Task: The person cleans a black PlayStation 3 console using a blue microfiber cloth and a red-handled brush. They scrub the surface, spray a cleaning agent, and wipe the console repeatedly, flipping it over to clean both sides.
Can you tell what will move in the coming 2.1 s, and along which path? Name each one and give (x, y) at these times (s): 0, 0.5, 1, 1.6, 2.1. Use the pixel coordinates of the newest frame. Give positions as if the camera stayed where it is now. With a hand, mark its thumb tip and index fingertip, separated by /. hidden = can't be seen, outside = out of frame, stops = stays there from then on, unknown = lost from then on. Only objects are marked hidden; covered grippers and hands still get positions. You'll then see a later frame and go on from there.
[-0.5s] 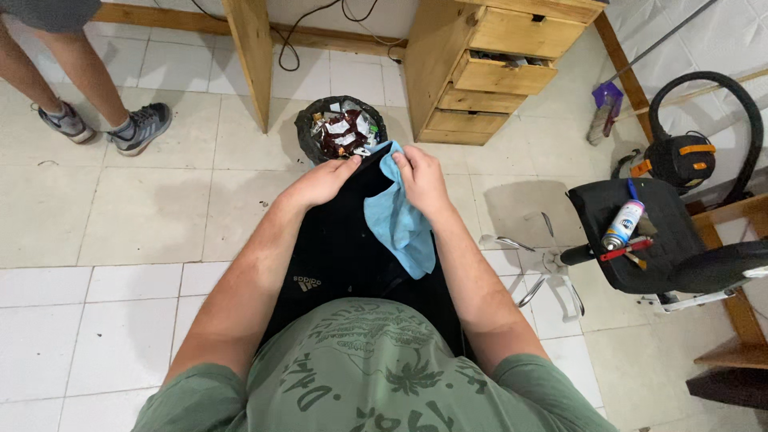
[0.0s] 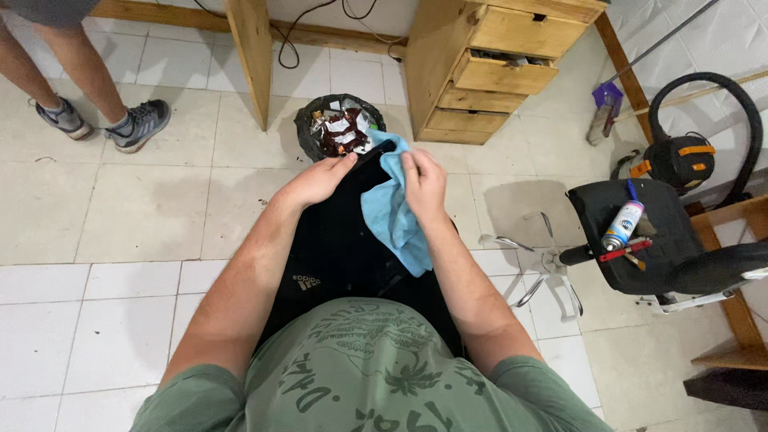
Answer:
black PlayStation 3 console: (348, 226) (351, 221) (355, 215) stops
blue microfiber cloth: (394, 214) (499, 208) (415, 197) (427, 200) (427, 204)
left hand: (359, 157)/(359, 171) (331, 159)/(331, 173) (338, 156)/(346, 179) (334, 156)/(346, 180) (342, 155)/(356, 176)
right hand: (406, 156)/(399, 157) (575, 172)/(547, 168) (399, 203)/(387, 181) (440, 192)/(439, 182) (419, 185)/(427, 176)

